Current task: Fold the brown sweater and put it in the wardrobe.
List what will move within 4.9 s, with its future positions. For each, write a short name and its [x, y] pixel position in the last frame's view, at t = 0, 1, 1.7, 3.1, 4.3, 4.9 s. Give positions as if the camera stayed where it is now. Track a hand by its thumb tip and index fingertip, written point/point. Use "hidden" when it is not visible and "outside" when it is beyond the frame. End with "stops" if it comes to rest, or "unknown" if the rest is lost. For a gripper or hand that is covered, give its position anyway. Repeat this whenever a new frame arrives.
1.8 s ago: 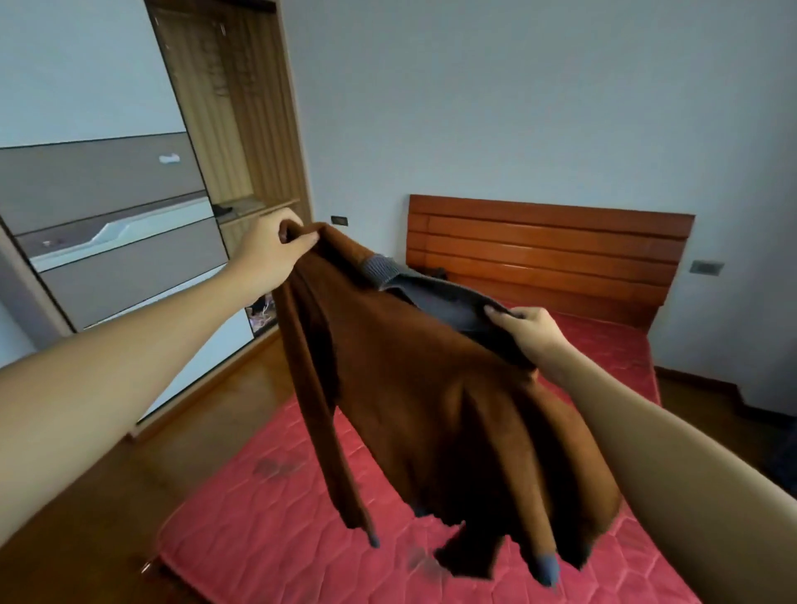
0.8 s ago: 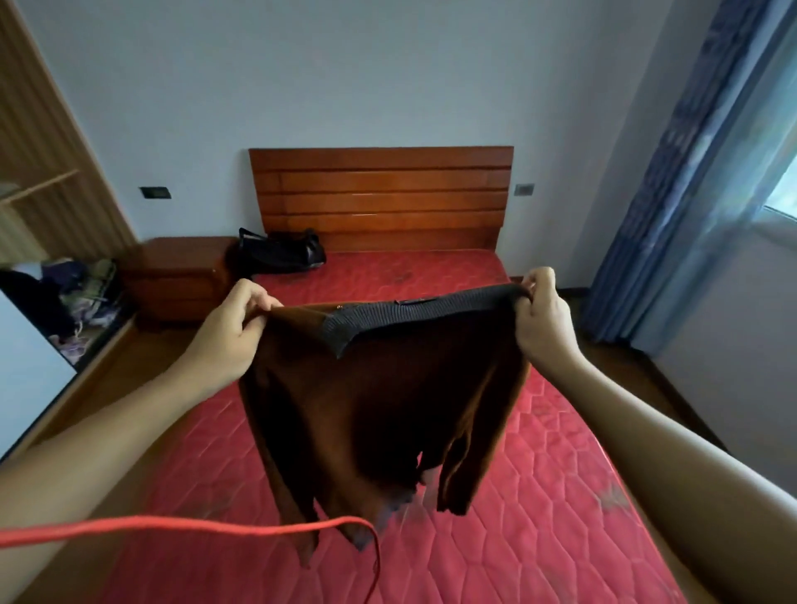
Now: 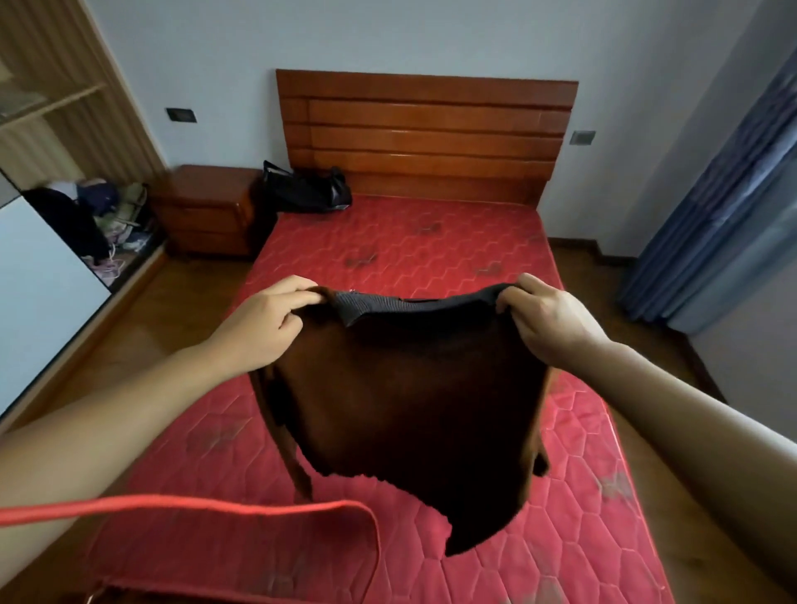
brown sweater with blue-grey trim: [411, 399] [417, 424] [407, 398] [403, 428] [413, 433] [409, 425]
left hand: [287, 313]/[321, 298] [319, 313]/[353, 308] [363, 367]/[371, 345] [329, 502]/[338, 493] [415, 434]/[410, 411] [458, 462]/[467, 438]
right hand: [514, 309]/[503, 308] [507, 308]/[486, 312] [446, 370]/[443, 357] [462, 506]/[456, 481] [468, 412]/[476, 393] [499, 453]/[519, 447]

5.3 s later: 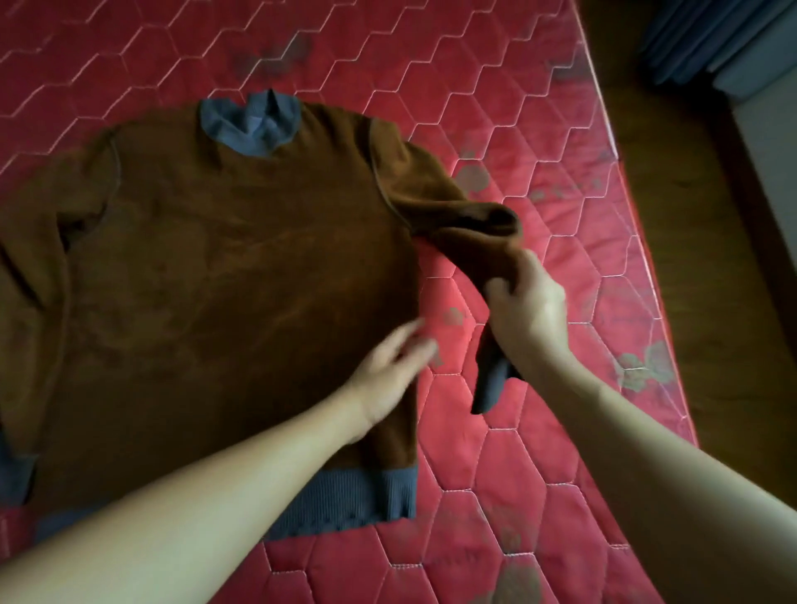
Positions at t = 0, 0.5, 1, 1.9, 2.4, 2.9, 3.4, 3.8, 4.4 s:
brown sweater with blue-grey trim: [237, 305] [206, 315] [196, 320] [202, 313] [203, 316] [209, 318] [241, 346] [244, 340] [195, 322]
left hand: [441, 343]/[436, 322] [332, 377]/[330, 353] [324, 390]/[320, 366] [284, 433]/[286, 402] [262, 448]/[280, 418] [255, 393]/[252, 376] [328, 276]/[321, 230] [295, 287]/[291, 243] [19, 409]/outside
right hand: [503, 282]/[501, 253] [377, 331]/[387, 328] [266, 339]/[272, 315] [301, 360]/[306, 390] [334, 348]/[355, 321] [348, 268]/[388, 252] [335, 242]/[339, 205] [334, 234]/[344, 197] [3, 423]/[39, 390]

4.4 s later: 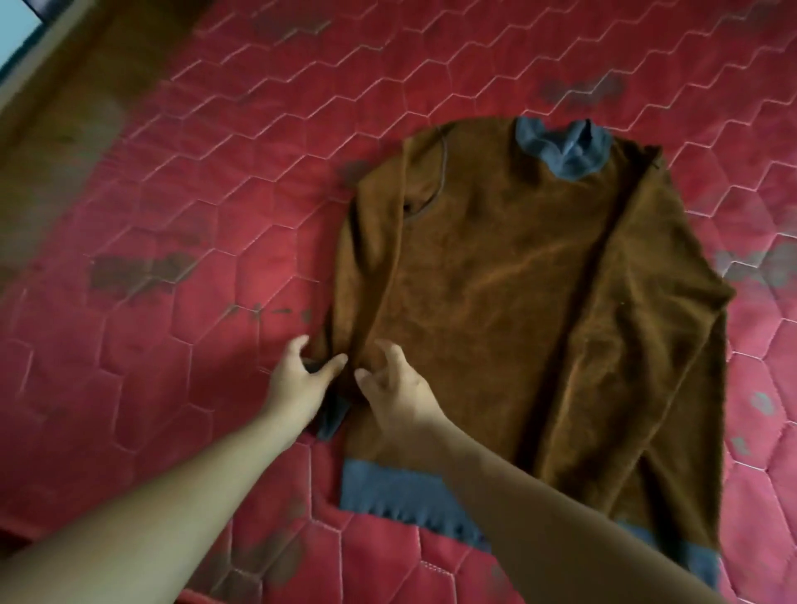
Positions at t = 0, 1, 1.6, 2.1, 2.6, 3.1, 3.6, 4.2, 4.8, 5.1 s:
brown sweater with blue-grey trim: [523, 330] [531, 350] [525, 332] [504, 306] [506, 282] [528, 275] [526, 297] [537, 334] stops
left hand: [348, 357]/[312, 338] [434, 275]/[421, 238] [418, 204]/[408, 189] [421, 211]/[411, 187] [425, 207]/[416, 191] [416, 216]/[426, 188] [418, 211]/[425, 189] [498, 394]/[510, 345] [482, 513]/[508, 463] [445, 520]/[484, 484]
right hand: [359, 370]/[373, 347] [510, 443]/[514, 445] [535, 295]/[550, 313] [446, 191]/[463, 149] [460, 134]/[470, 109] [558, 160]/[573, 140] [586, 172]/[615, 153] [578, 327]/[600, 295] [575, 537]/[572, 473] [618, 529]/[580, 486]

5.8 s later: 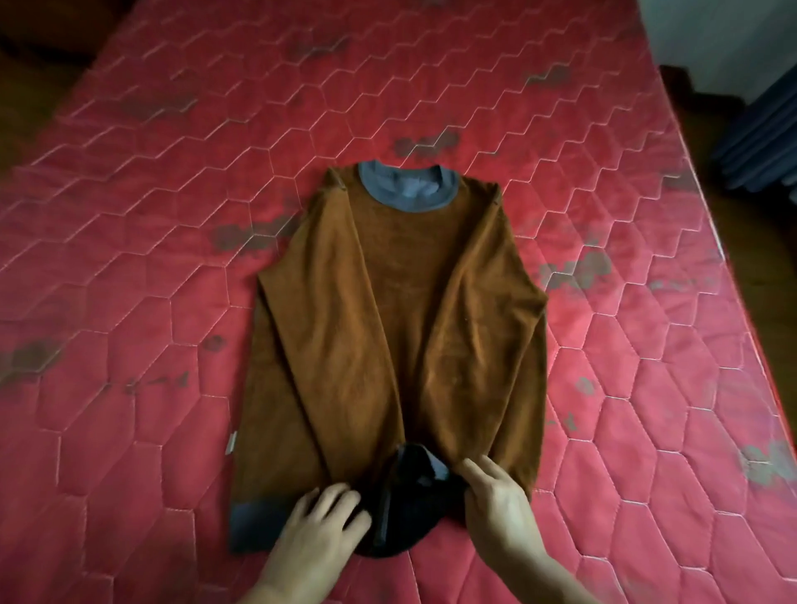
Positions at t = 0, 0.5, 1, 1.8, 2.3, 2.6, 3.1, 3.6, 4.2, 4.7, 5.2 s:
brown sweater with blue-grey trim: [396, 355] [410, 240] [403, 258] [391, 385] [394, 387] [392, 390] [394, 383] [387, 368] [390, 369] [394, 371] [481, 365]
left hand: [339, 546]/[357, 536] [320, 137]/[337, 100] [309, 316]/[334, 295] [353, 405]/[350, 363] [334, 329]/[330, 284] [319, 321]/[317, 306] [290, 308]/[280, 302] [345, 373]/[342, 327] [306, 414]/[276, 368] unknown
right hand: [475, 490]/[455, 483] [519, 164]/[524, 128] [492, 328]/[482, 314] [420, 393]/[427, 369] [456, 337]/[464, 297] [460, 341]/[465, 322] [490, 307]/[494, 297] [397, 382]/[405, 341] [384, 435]/[388, 382] [387, 416]/[396, 388] [540, 376]/[542, 379]

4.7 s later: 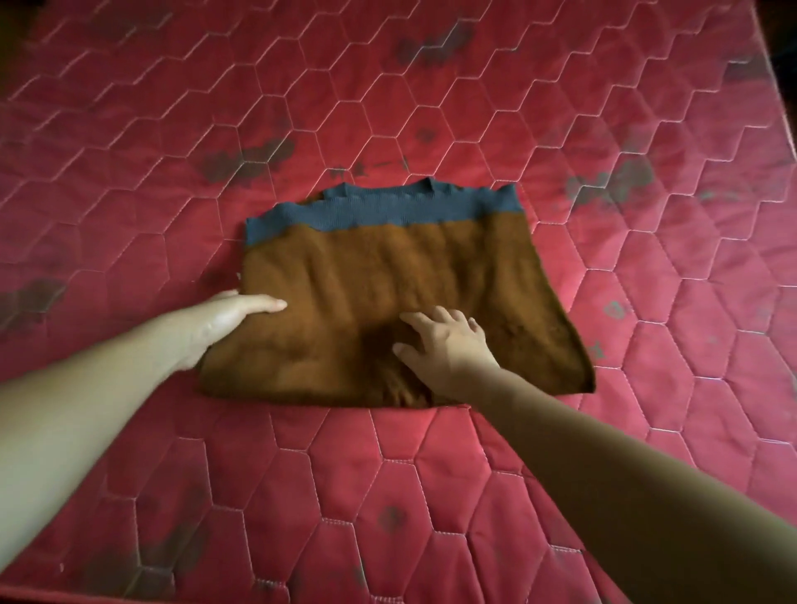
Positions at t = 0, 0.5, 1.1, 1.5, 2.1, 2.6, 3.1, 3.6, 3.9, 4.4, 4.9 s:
brown sweater with blue-grey trim: [398, 299] [495, 287] [489, 287] [478, 285] [483, 286] [481, 291] [477, 295] [427, 351] [394, 355] [397, 378] [339, 198]
right hand: [392, 344]/[403, 317] [563, 297]/[566, 303] [547, 307]/[539, 258] [484, 284]/[494, 244] [482, 280]/[501, 243] [481, 267]/[466, 222] [391, 285]/[392, 248] [473, 278]/[466, 255] [477, 303]/[487, 292] [481, 351]/[486, 345] [562, 120]/[578, 50]

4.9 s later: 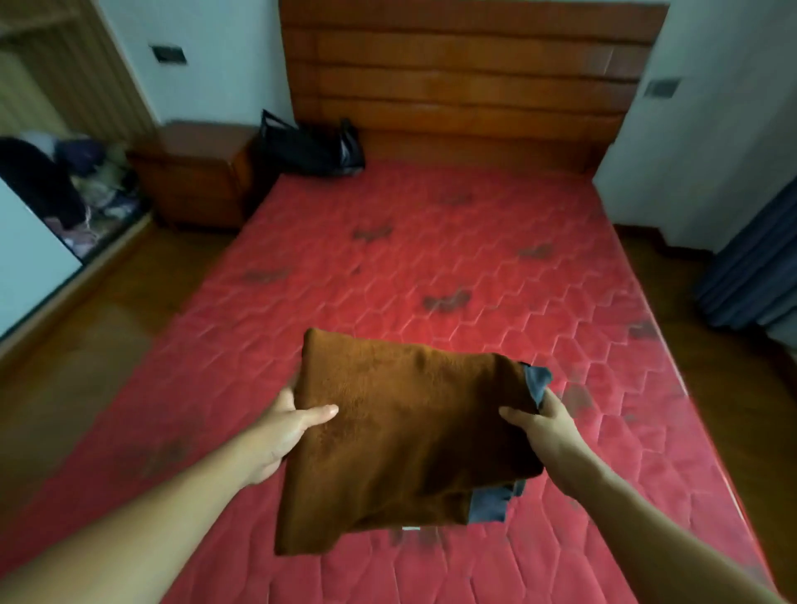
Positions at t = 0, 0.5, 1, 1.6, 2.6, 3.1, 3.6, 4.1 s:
brown sweater with blue-grey trim: [411, 436] outside hidden hidden hidden hidden outside outside
right hand: [499, 411]/[502, 387] outside unknown

